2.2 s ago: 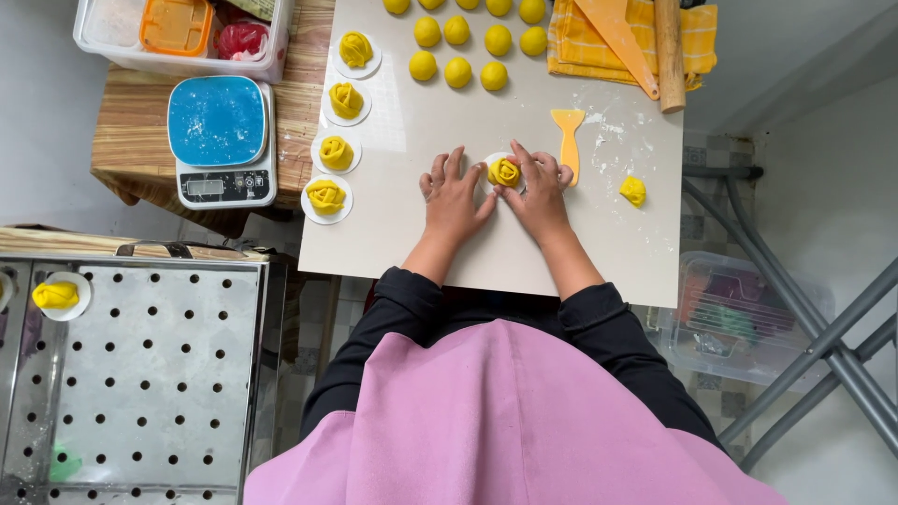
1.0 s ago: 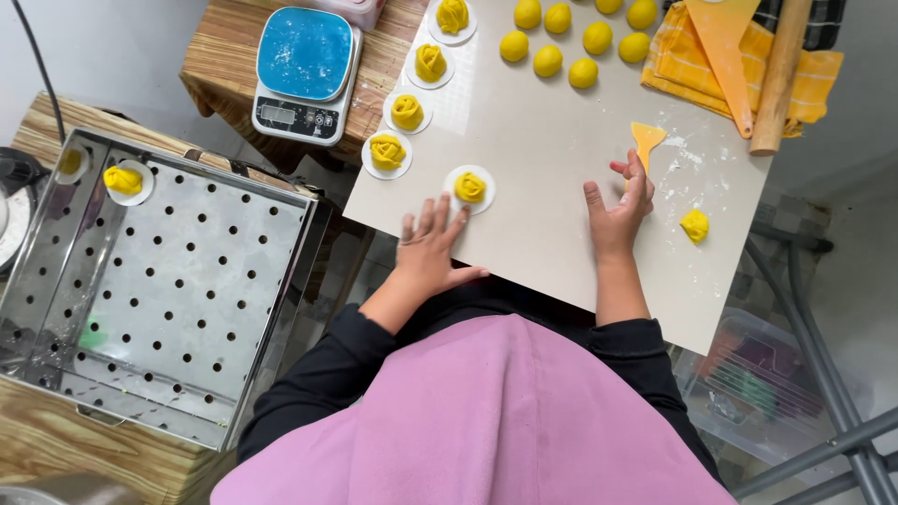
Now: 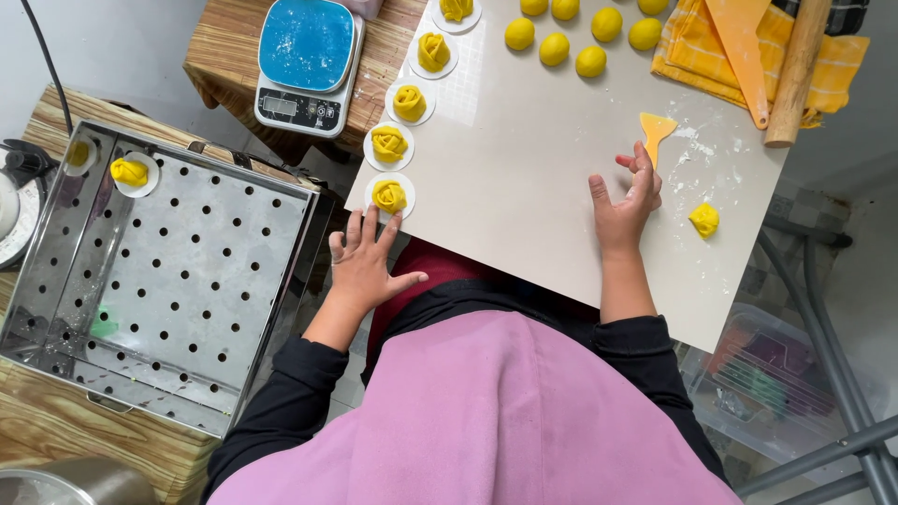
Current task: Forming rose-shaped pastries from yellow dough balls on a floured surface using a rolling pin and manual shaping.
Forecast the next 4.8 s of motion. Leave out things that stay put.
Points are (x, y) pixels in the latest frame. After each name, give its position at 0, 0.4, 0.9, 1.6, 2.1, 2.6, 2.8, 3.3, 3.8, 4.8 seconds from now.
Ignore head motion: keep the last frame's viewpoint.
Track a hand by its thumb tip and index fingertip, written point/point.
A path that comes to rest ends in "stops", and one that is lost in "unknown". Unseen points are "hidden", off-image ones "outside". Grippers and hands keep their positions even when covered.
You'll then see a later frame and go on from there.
yellow dough rose on white paper liner: (389, 196) (371, 193) (368, 191) (375, 184) stops
yellow dough ball: outside outside outside outside outside outside outside outside (697, 144) (581, 168)
left hand: (426, 282)/(397, 217) (409, 280)/(379, 214) (406, 273)/(377, 212) (545, 194)/(529, 140) (535, 103)/(510, 59) (482, 62)/(492, 46) (482, 57)/(491, 43) (490, 76)/(499, 60) (501, 121)/(504, 103) (515, 147)/(518, 130)
right hand: (596, 172)/(639, 145) (595, 172)/(639, 145) (594, 173)/(635, 146) (547, 168)/(572, 132) (591, 111)/(610, 88) outside outside outside (692, 148)/(693, 132) (568, 180)/(582, 149)

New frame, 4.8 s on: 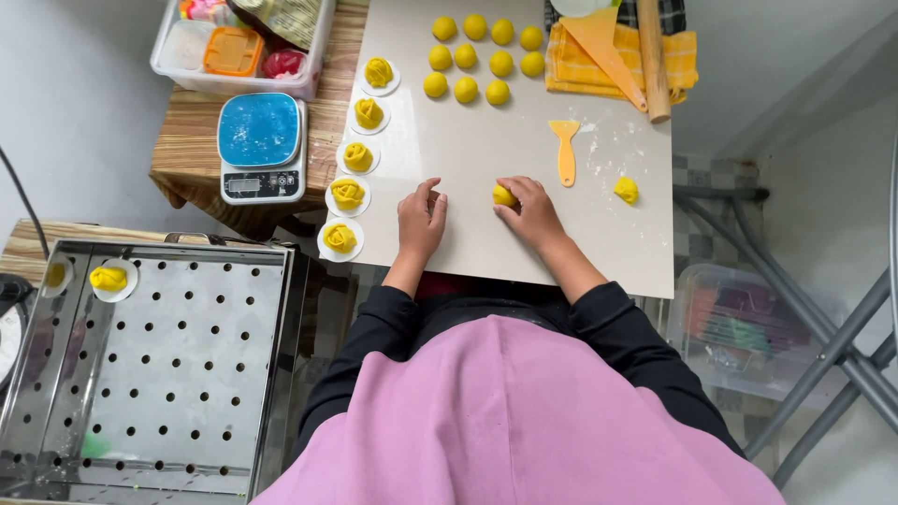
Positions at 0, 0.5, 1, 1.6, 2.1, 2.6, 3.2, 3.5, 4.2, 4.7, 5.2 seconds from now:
yellow dough ball: (504, 195) (491, 208) (489, 188) (487, 219) (492, 211) (496, 203) (495, 191) (496, 186) (503, 196) (492, 202) (493, 203)
left hand: (441, 197)/(439, 182) (443, 227)/(437, 209) (442, 227)/(437, 208) (443, 229)/(438, 210) (446, 225)/(442, 208) (445, 225)/(441, 208) (445, 225)/(441, 208) (480, 229)/(450, 194) (486, 210)/(484, 175) (497, 219)/(492, 182) (494, 218)/(492, 178)
right hand: (497, 209)/(498, 180) (474, 212)/(477, 176) (469, 195)/(481, 156) (466, 216)/(486, 215) (446, 197)/(460, 192) (469, 204)/(500, 201) (475, 189)/(500, 196) (484, 183)/(490, 177) (505, 216)/(510, 176) (498, 214)/(501, 195) (506, 208)/(503, 197)

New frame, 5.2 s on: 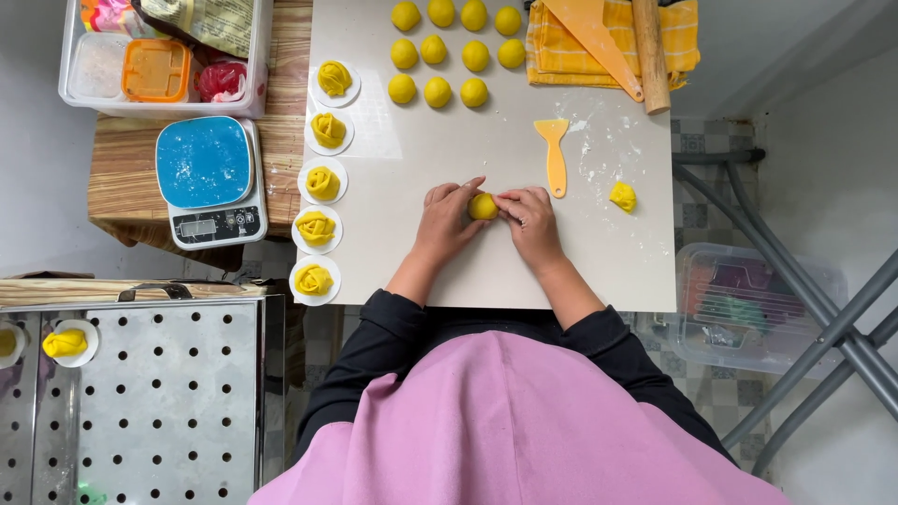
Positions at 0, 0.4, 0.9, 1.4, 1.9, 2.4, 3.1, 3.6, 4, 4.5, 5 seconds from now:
wooden rolling pin: (651, 50) (651, 50) (651, 50) (651, 50) (651, 50) (651, 50) (651, 50) (651, 50) (644, 34) (501, 191) (489, 223)
left hand: (484, 221)/(481, 179) (490, 220)/(487, 184) (489, 235)/(478, 186) (486, 244)/(477, 203) (480, 244)/(477, 197) (480, 253)/(480, 200) (488, 265)/(483, 214) (496, 275)/(496, 219) (501, 271)/(497, 218) (452, 172)/(427, 128) (461, 214)/(438, 181)
right hand: (497, 210)/(493, 198) (511, 209)/(492, 203) (485, 237)/(477, 200) (476, 247)/(480, 202) (473, 242)/(484, 197) (475, 241)/(482, 199) (479, 248)/(488, 206) (560, 148)/(572, 115) (637, 84)/(668, 48) (540, 206)/(521, 177) (494, 250)/(512, 193)

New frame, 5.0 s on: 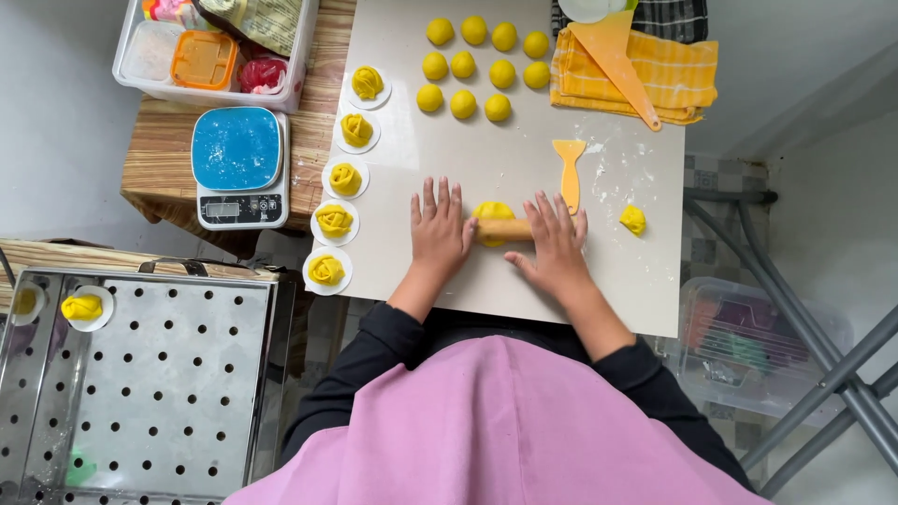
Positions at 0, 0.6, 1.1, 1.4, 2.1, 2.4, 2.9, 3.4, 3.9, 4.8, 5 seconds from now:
yellow dough ball: (492, 223) (493, 214) (491, 215) (493, 215) (503, 228) (502, 233) (498, 227) (496, 200) (496, 228) (497, 211) (500, 225)
wooden rolling pin: (502, 229) (498, 201) (500, 220) (501, 240) (591, 216) (582, 212) (507, 242) (497, 198) (501, 229) (499, 214) (497, 227)
left hand: (475, 220)/(457, 186) (472, 168)/(458, 131) (478, 221)/(465, 187) (475, 253)/(474, 223) (503, 215)/(503, 207) (470, 225)/(444, 183) (475, 229)/(462, 201) (472, 163)/(454, 130) (471, 220)/(460, 186) (492, 218)/(476, 179) (505, 269)/(497, 221)
right hand: (504, 257)/(527, 204) (517, 174)/(520, 153) (523, 223)/(526, 188) (526, 253)/(529, 231) (594, 243)/(613, 224) (586, 244)/(605, 222) (521, 253)/(531, 225) (523, 166)/(528, 145) (529, 226)/(531, 195) (525, 206)/(542, 168) (523, 235)/(551, 189)

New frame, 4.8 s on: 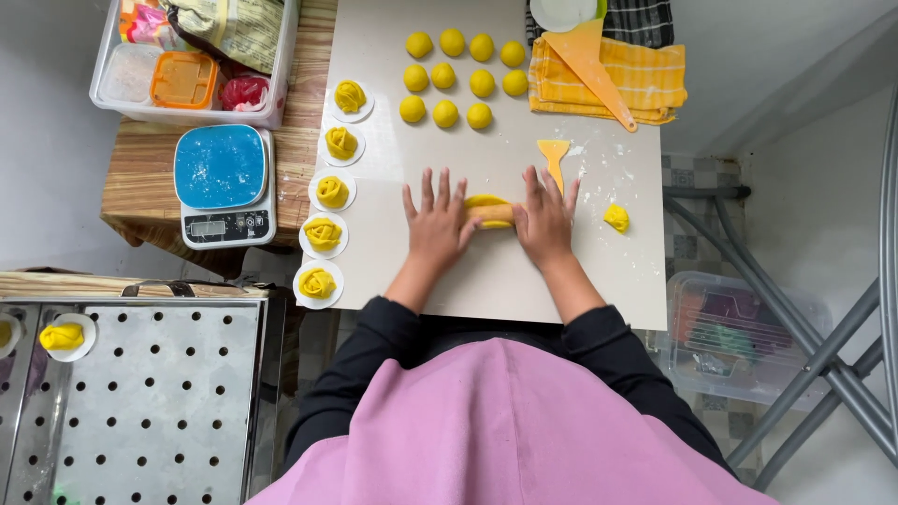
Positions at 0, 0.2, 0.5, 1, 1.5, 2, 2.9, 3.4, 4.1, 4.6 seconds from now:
yellow dough ball: (487, 212) (490, 225) (485, 225) (485, 223) (485, 218) (483, 215) (490, 216) (490, 220) (491, 232) (480, 221)
wooden rolling pin: (490, 213) (486, 226) (487, 227) (491, 203) (502, 166) (547, 153) (617, 129) (622, 48) (629, 69) (629, 69)
left hand: (482, 219)/(464, 181) (498, 269)/(487, 222) (504, 296)/(497, 246) (507, 300)/(499, 249) (508, 297)/(501, 247) (521, 268)/(491, 215) (504, 225)/(488, 185) (485, 207)/(480, 199) (477, 226)/(482, 212) (482, 258)/(477, 226)
right hand: (514, 206)/(528, 168) (514, 234)/(539, 187) (518, 239)/(535, 198) (521, 201)/(537, 183) (554, 167)/(546, 185) (610, 180)/(562, 184) (649, 177)/(594, 180) (631, 93)/(643, 92) (502, 233)/(521, 192) (484, 254)/(486, 218)

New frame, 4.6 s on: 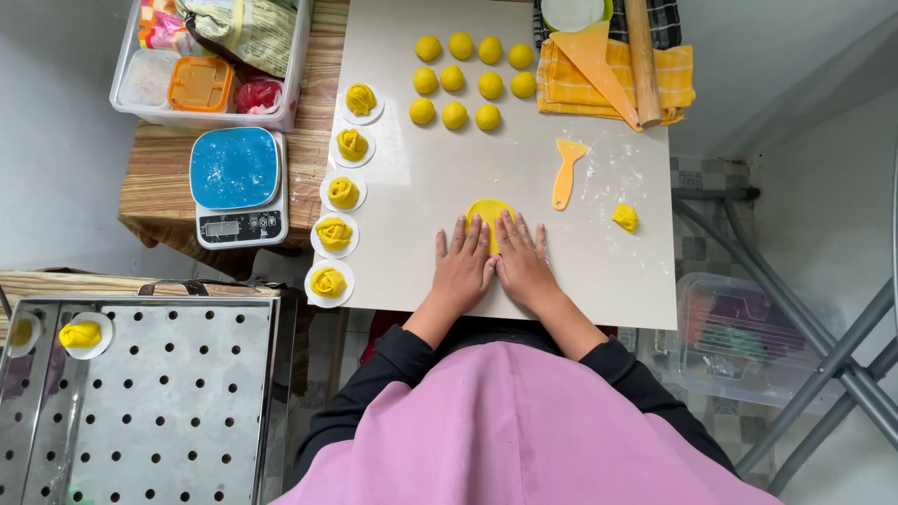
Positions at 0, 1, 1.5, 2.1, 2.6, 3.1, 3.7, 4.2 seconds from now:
left hand: (492, 260)/(487, 228) (492, 284)/(490, 239) (489, 279)/(490, 234) (485, 275)/(490, 232) (488, 268)/(492, 227) (489, 261)/(490, 220) (489, 251)/(487, 208) (488, 246)/(484, 201)
right hand: (494, 256)/(496, 220) (491, 272)/(494, 237) (492, 268)/(496, 233) (493, 264)/(497, 227) (489, 260)/(495, 223) (488, 255)/(495, 218) (482, 241)/(493, 205) (482, 233)/(492, 199)

